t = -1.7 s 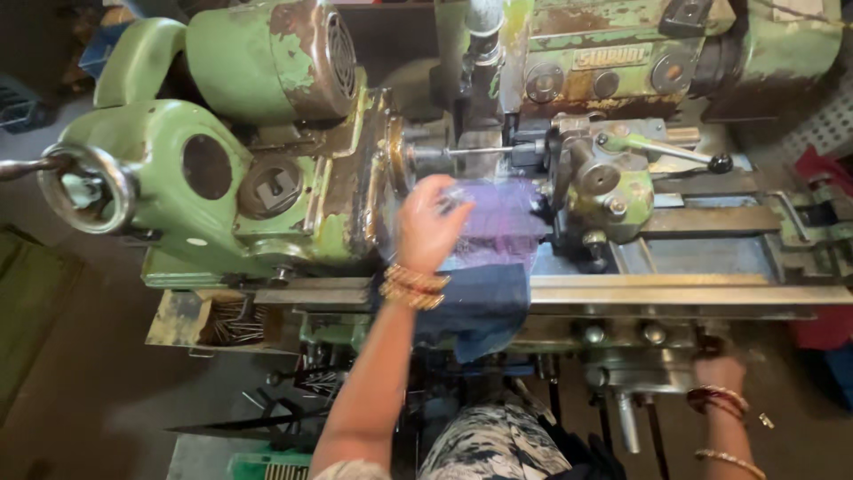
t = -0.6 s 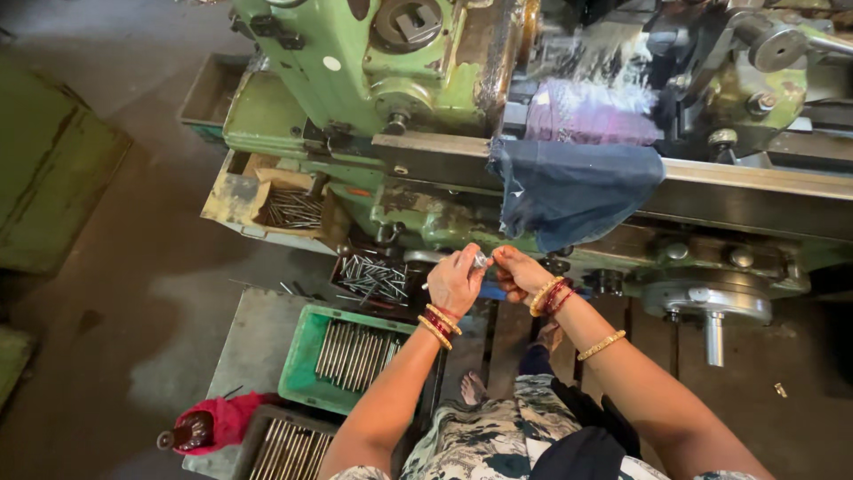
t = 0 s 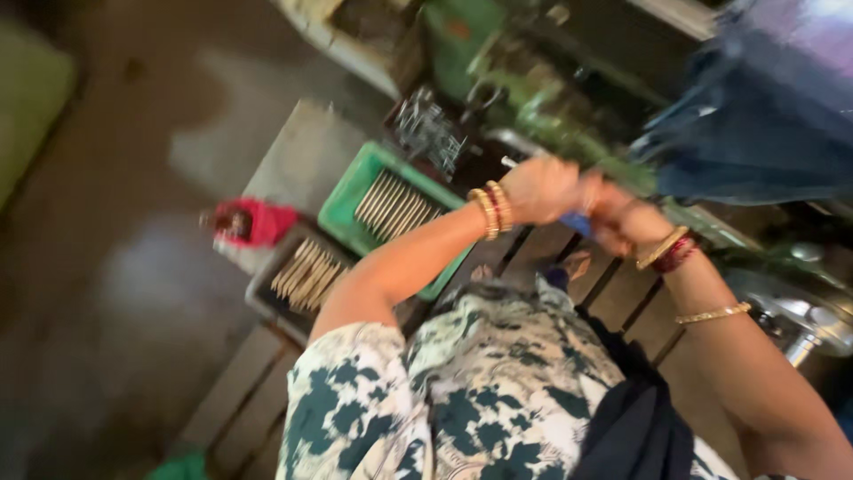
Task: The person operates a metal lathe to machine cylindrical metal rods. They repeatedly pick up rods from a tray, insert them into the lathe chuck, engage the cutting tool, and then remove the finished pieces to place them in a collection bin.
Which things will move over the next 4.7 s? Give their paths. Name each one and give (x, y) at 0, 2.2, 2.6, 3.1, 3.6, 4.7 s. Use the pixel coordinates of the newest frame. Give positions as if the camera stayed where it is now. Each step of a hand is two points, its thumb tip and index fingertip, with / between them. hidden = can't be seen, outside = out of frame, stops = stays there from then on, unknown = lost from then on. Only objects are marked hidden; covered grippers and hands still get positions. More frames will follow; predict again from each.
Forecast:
steel rod: hidden (351, 278) (462, 197) (563, 227) (603, 194) (738, 70)
metal drive dog clamp: hidden hidden (625, 193) (599, 180) (609, 197) (741, 80)
left hand: (582, 190)/(589, 165) (352, 270)/(357, 262) (470, 205)/(467, 186) (600, 192)/(606, 171) (629, 211)/(625, 183) (775, 80)/(734, 75)

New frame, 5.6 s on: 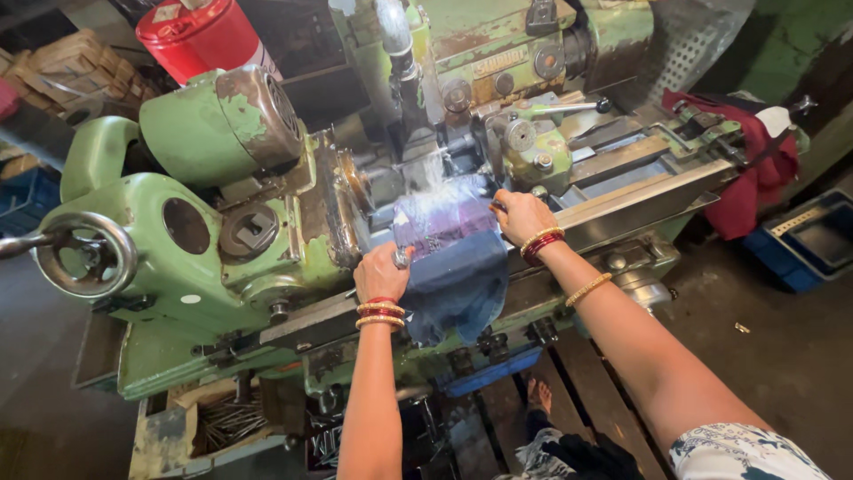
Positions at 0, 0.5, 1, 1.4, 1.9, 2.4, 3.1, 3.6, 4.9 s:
steel rod: hidden (419, 143) (422, 167) (422, 167) (423, 167) (421, 163) (436, 190) (429, 184) (353, 219)
steel rod: (396, 260) (398, 239) (455, 185) (445, 189) (422, 175) (422, 175) (432, 185) (417, 174) (420, 142)
metal drive dog clamp: (401, 259) (407, 235) (406, 196) (406, 178) (405, 171) (404, 166) (399, 183) (388, 185) (372, 159)
metal drive dog clamp: hidden (394, 158) (394, 158) (389, 164) (388, 161) (385, 159) hidden hidden (345, 206)
tailstock lever with black knob: (566, 108) (566, 108) (555, 110) (549, 114) (551, 117) (545, 115) (544, 113) (529, 115) (564, 91)
feed handwheel with steel handle: (640, 293) (640, 293) (640, 293) (640, 293) (640, 293) (640, 293) (640, 293) (640, 293) (610, 299)
left hand: (411, 249)/(394, 258) (418, 220)/(402, 234) (427, 155)/(430, 161) (413, 168)/(416, 175) (414, 165)/(419, 166) (413, 162)/(419, 165) (400, 172)/(405, 179) (389, 176)/(403, 179) (362, 238)/(342, 228)
right hand: (491, 207)/(499, 203) (491, 207)/(498, 204) (594, 76)/(594, 75) (588, 111)/(586, 108) (594, 120)/(590, 123) (593, 116)/(591, 124) (588, 116)/(589, 118) (582, 131)/(585, 130) (615, 287)/(620, 280)

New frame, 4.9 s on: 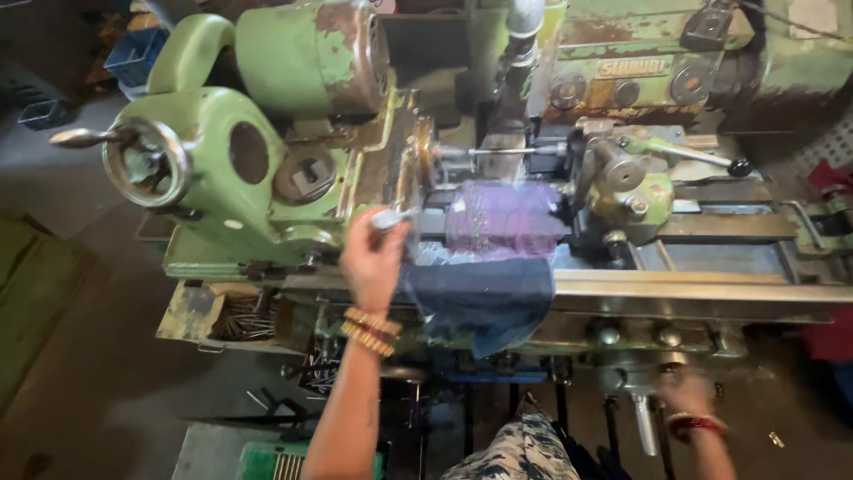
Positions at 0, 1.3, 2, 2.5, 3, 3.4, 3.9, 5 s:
steel rod: (397, 216) (371, 402) (353, 408) hidden hidden hidden hidden hidden
steel rod: hidden hidden hidden hidden outside (401, 380) (422, 402) (431, 327)
metal drive dog clamp: (384, 220) (408, 376) hidden hidden hidden (434, 354) (417, 368) (461, 356)
feed handwheel with steel handle: (642, 377) (659, 385) stops
left hand: (402, 232)/(385, 215) (424, 363)/(411, 349) (359, 425)/(350, 405) outside outside (403, 388)/(400, 362) (426, 365)/(426, 349) (486, 324)/(458, 328)
right hand: (653, 366)/(662, 359) (446, 352)/(445, 364) (602, 352)/(605, 358) unknown

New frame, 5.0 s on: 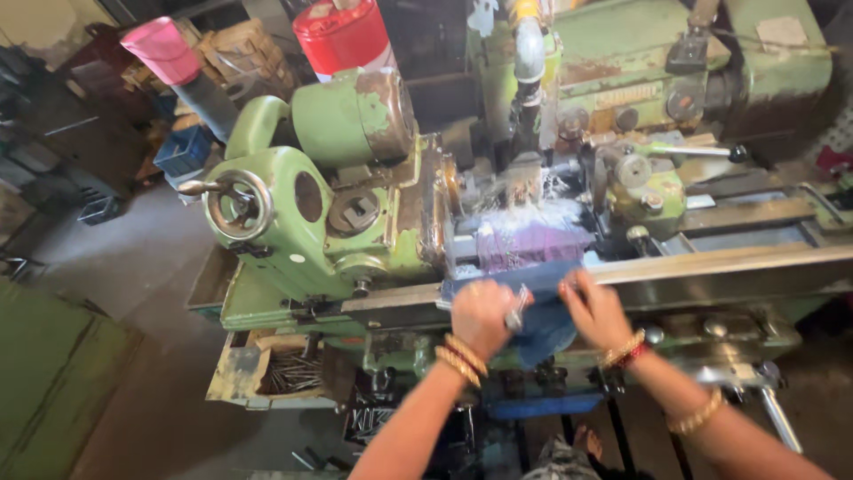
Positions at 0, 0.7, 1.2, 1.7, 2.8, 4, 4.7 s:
steel rod: (480, 311) (474, 280) (477, 281) (467, 286) (555, 216) (537, 202) (521, 194)
metal drive dog clamp: (513, 317) (495, 273) (494, 274) (495, 276) (512, 194) (502, 186) (486, 194)
tailstock lever with black knob: (693, 151) (693, 151) (693, 151) (693, 151) (668, 161) (672, 171) (665, 183)
left hand: (529, 300)/(504, 309) (509, 268)/(488, 274) (509, 269)/(487, 275) (509, 272)/(487, 278) (526, 184)/(525, 193) (512, 184)/(512, 186) (491, 185)/(497, 189)
right hand: (567, 286)/(569, 288) (569, 250)/(575, 248) (569, 251)/(576, 249) (569, 253)/(575, 251) (716, 161)/(714, 156) (722, 181)/(719, 176) (705, 191)/(709, 189)

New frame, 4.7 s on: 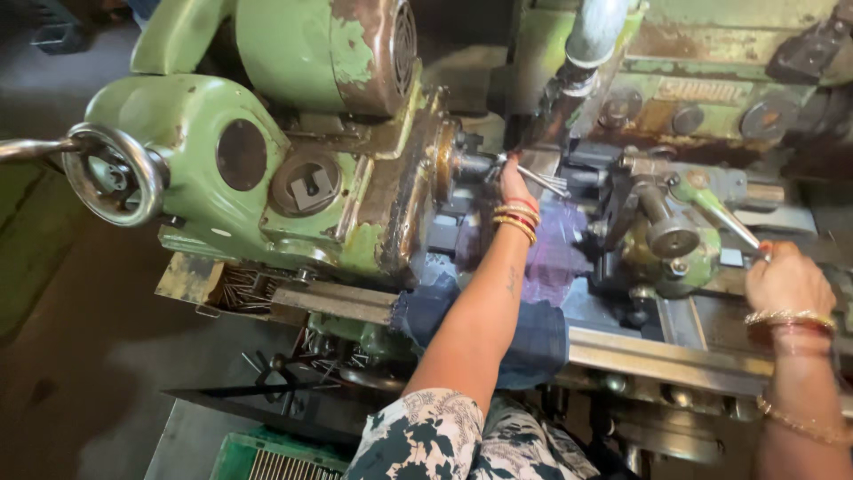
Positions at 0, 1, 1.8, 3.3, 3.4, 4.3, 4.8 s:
steel rod: (541, 181) (533, 190) (558, 202) (387, 414) (382, 414) (366, 418) hidden
tailstock lever with black knob: (722, 216) (721, 205) (781, 232) stops
left hand: (510, 149)/(516, 154) (499, 156)/(509, 162) (564, 201)/(548, 202) (415, 424)/(417, 413) (417, 422)/(419, 411) (368, 424)/(373, 419) outside
right hand: (767, 246)/(774, 242) (767, 253)/(772, 246) (764, 325)/(771, 321) (435, 412)/(437, 426) (435, 413)/(436, 426) (573, 370)/(577, 390) unknown

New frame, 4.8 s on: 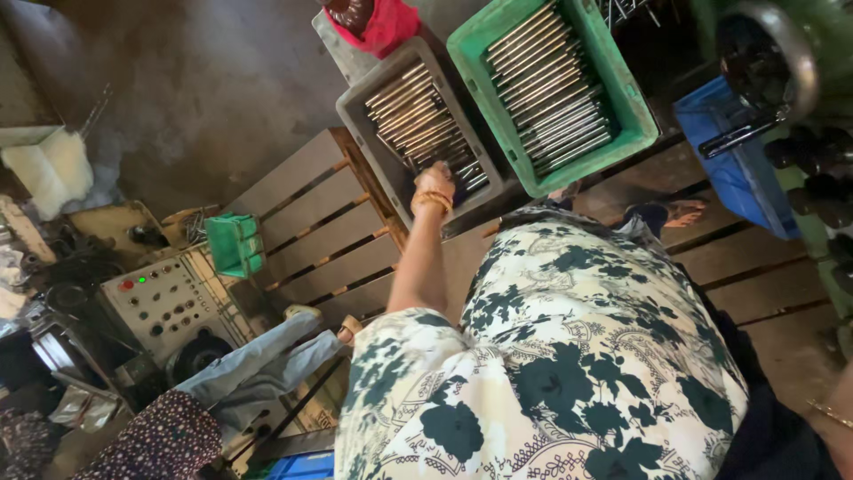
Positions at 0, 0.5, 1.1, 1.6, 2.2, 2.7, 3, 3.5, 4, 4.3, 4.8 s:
steel rod: hidden (561, 19) (779, 176) (784, 178) outside outside outside outside outside outside outside
metal drive dog clamp: hidden outside outside outside (844, 216) outside outside outside outside outside outside
left hand: (445, 178)/(445, 169) (568, 29)/outside outside outside outside outside outside outside outside outside outside

